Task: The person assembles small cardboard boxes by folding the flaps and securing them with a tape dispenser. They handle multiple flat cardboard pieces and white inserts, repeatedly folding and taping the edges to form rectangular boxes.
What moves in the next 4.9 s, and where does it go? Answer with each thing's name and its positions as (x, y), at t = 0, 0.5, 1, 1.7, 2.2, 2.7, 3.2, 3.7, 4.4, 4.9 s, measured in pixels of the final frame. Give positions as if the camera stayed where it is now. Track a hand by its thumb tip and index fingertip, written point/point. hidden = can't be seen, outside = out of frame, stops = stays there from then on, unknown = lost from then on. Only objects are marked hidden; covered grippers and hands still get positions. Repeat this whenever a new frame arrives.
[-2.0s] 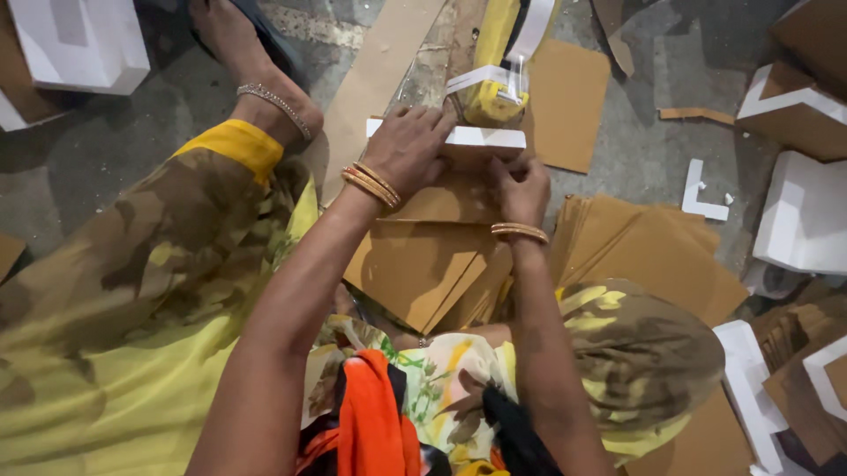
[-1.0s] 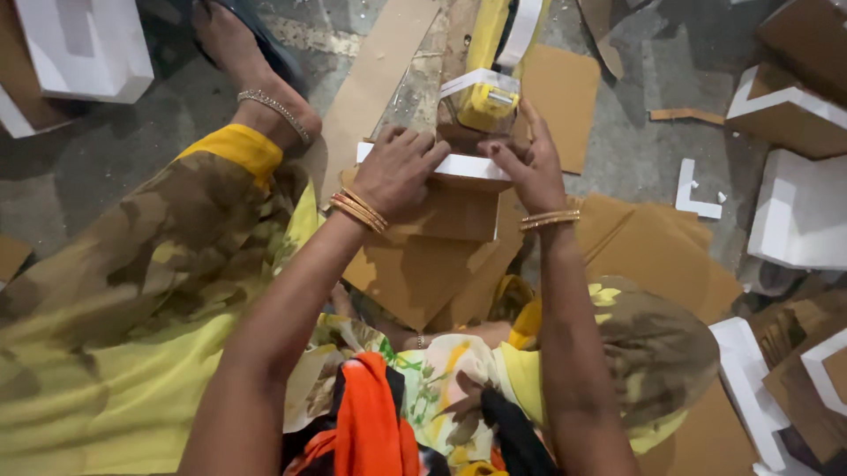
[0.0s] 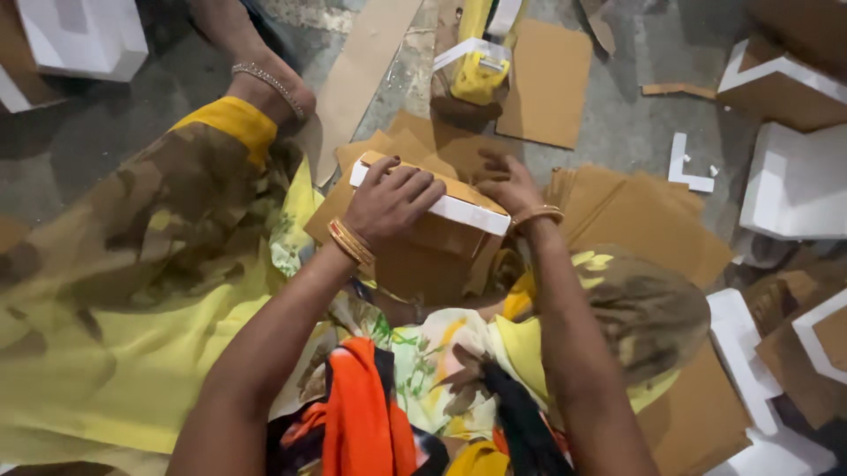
white foam corner piece lined with cardboard: (431, 214) (436, 204) (464, 189) (500, 163) (497, 165) (489, 166) (482, 211) (481, 210) (486, 210) (544, 141)
left hand: (424, 201)/(440, 185) (408, 185)/(427, 160) (403, 181)/(417, 157) (447, 150)/(460, 123) (448, 158)/(451, 127) (427, 153)/(445, 117) (423, 193)/(433, 170) (428, 211)/(425, 174) (422, 202)/(432, 171) (419, 188)/(402, 154)
right hand: (474, 182)/(482, 151) (507, 216)/(491, 179) (527, 62)/(518, 65) (455, 169)/(453, 165) (481, 155)/(482, 156) (467, 105)/(499, 50) (442, 158)/(445, 130) (439, 171)/(431, 150) (446, 149)/(448, 123) (568, 155)/(595, 151)

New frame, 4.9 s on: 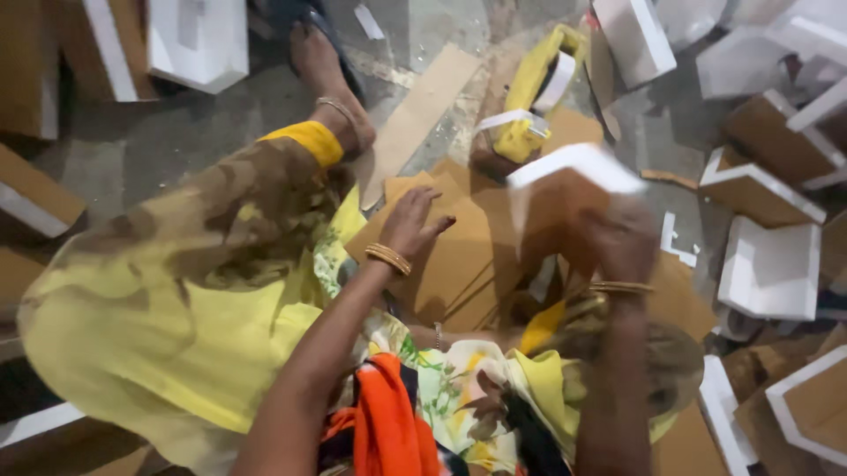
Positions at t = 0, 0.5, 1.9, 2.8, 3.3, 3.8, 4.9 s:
white foam corner piece lined with cardboard: (572, 201) (63, 88) hidden hidden hidden hidden hidden
white L-shaped foam corner piece: hidden hidden (254, 15) (281, 1) (598, 196) (566, 195) (503, 229)
left hand: (453, 226)/(442, 195) (459, 234)/(453, 204) (460, 246)/(441, 183) (464, 239)/(443, 178) (436, 225)/(425, 180) (422, 211)/(411, 187) (488, 225)/(498, 209)
right hand: (591, 215)/(615, 215) (382, 149)/(346, 98) (471, 174)/(470, 155) (361, 59)/(349, 19) (571, 244)/(598, 230) (561, 260)/(581, 239) (527, 252)/(543, 229)

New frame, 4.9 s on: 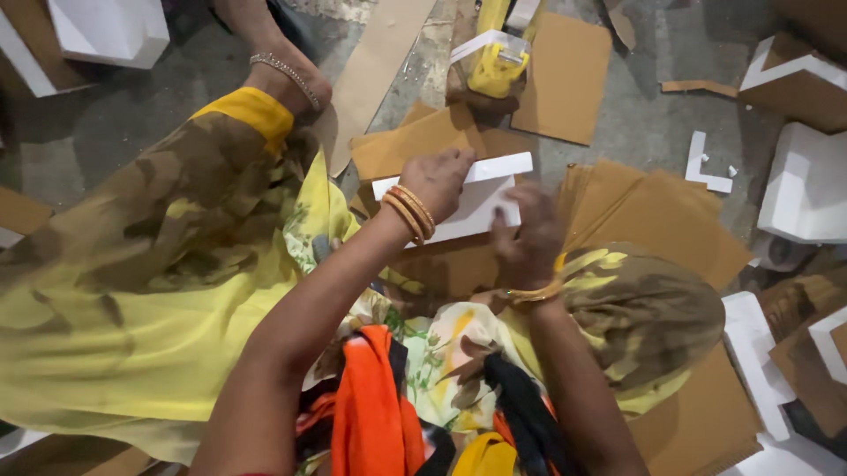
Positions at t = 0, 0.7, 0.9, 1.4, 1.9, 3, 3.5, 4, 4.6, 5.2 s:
white L-shaped foam corner piece: (461, 192) (457, 188) (452, 187) (449, 169) (459, 165) (462, 164) (460, 161) (461, 157) (452, 173) (455, 166)
creased brown cardboard sheet: (562, 78) (562, 78) (562, 78) (562, 78) (570, 73) (585, 95) (590, 97) (581, 91) (580, 150) (449, 201)
left hand: (456, 183)/(465, 164) (439, 184)/(418, 131) (433, 182)/(420, 152) (470, 166)/(462, 147) (460, 158)/(463, 141) (468, 162)/(465, 142) (465, 159)/(462, 140) (466, 156)/(463, 139) (479, 174)/(464, 152) (477, 171)/(460, 155)
right hand: (495, 212)/(508, 186) (501, 194)/(513, 159) (495, 191)/(509, 154) (488, 175)/(494, 142) (551, 99)/(604, 79) (571, 122)/(578, 101) (608, 91)/(630, 59) (584, 97)/(625, 55) (661, 170)/(657, 142) (470, 186)/(469, 171)

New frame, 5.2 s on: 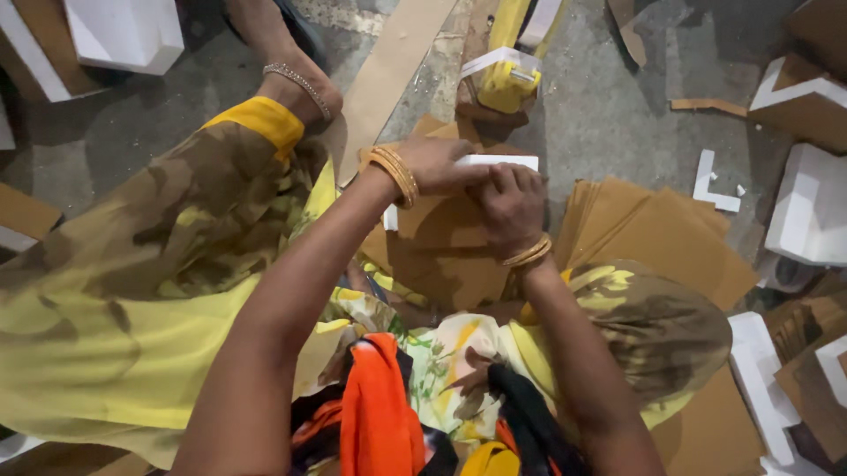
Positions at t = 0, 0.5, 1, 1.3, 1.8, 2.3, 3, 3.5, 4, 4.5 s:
white L-shaped foam corner piece: (461, 172) (461, 170) (460, 162) (462, 162) (462, 162) (463, 155) (461, 154) (453, 145) (456, 148) (457, 130)
creased brown cardboard sheet: (453, 206) (458, 203) (458, 194) (458, 193) (467, 196) (452, 192) (449, 188) (458, 182) (466, 186) (465, 173)
left hand: (481, 176)/(464, 159) (459, 178)/(461, 152) (466, 180)/(465, 150) (459, 169)/(466, 147) (459, 167)/(468, 150) (417, 180)/(396, 132) (414, 161)/(405, 136) (456, 146)/(459, 133) (457, 149)/(462, 139) (459, 135)/(462, 125)
right hand: (474, 191)/(473, 177) (467, 220)/(468, 196) (428, 237)/(442, 195) (453, 218)/(463, 199) (503, 169)/(518, 149) (497, 174)/(523, 145) (487, 169)/(530, 145) (494, 164)/(528, 143) (561, 78)/(552, 77) (514, 163)/(513, 163)

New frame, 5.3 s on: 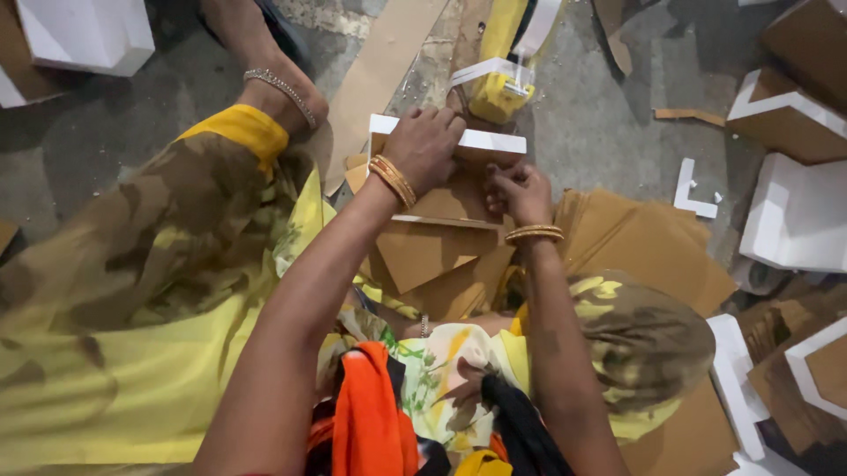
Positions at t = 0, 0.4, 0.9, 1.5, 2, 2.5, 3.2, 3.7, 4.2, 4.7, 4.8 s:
white L-shaped foam corner piece: (447, 139) (448, 145) (447, 142) (447, 188) (448, 181) (491, 171) (531, 163) (526, 158) (529, 158) (516, 211) (513, 219)
creased brown cardboard sheet: (450, 188) (456, 190) (455, 188) (450, 229) (446, 225) (476, 208) (519, 197) (511, 190) (503, 194) (488, 240) (486, 246)
left hand: (450, 159)/(456, 134) (450, 158)/(456, 140) (450, 155)/(458, 134) (448, 193)/(462, 173) (448, 187)/(462, 169) (419, 160)/(439, 141) (461, 152)/(477, 129) (488, 163)/(476, 137) (455, 161)/(474, 123) (445, 205)/(462, 175) (445, 213)/(457, 186)
right hand: (497, 169)/(507, 179) (510, 174)/(514, 147) (508, 117)/(532, 79) (499, 186)/(496, 158) (503, 209)/(506, 176) (563, 169)/(549, 134) (478, 186)/(477, 178) (470, 182)/(466, 176) (511, 116)/(542, 72) (477, 167)/(494, 111) (472, 178)/(483, 130)

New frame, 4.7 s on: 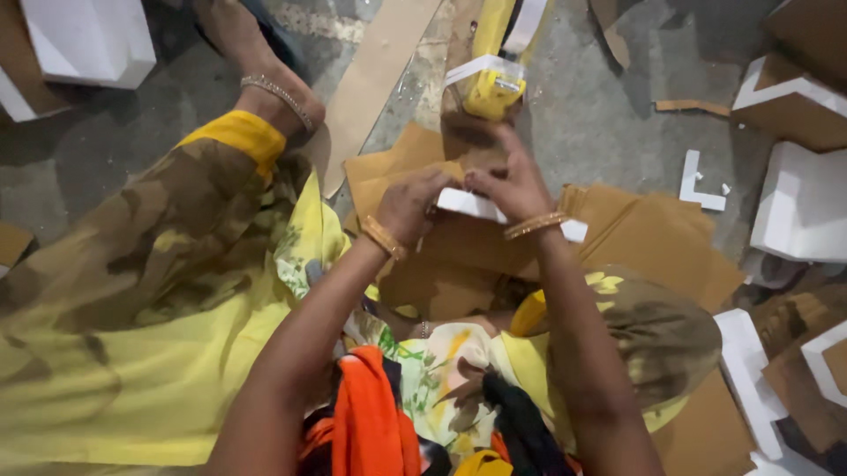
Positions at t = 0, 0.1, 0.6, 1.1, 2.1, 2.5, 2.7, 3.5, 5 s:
white L-shaped foam corner piece: (511, 216) (508, 223) (506, 220) (504, 219) (528, 142) (420, 172) (418, 166) (439, 146) (435, 192)
creased brown cardboard sheet: (484, 245) (482, 251) (486, 251) (476, 248) (520, 188) (432, 212) (432, 206) (447, 191) (436, 234)
left hand: (441, 212)/(456, 181) (441, 220)/(451, 193) (433, 220)/(437, 194) (435, 217)/(442, 188) (461, 218)/(438, 154) (421, 179)/(432, 151) (425, 177)/(432, 156) (441, 159)/(449, 142) (440, 200)/(458, 179)
right hand: (470, 173)/(485, 118) (466, 184)/(475, 137) (472, 195)/(471, 177) (490, 240)/(490, 197) (531, 208)/(546, 193) (465, 260)/(474, 240) (522, 183)/(526, 172) (487, 187)/(486, 184) (488, 183)/(500, 144)

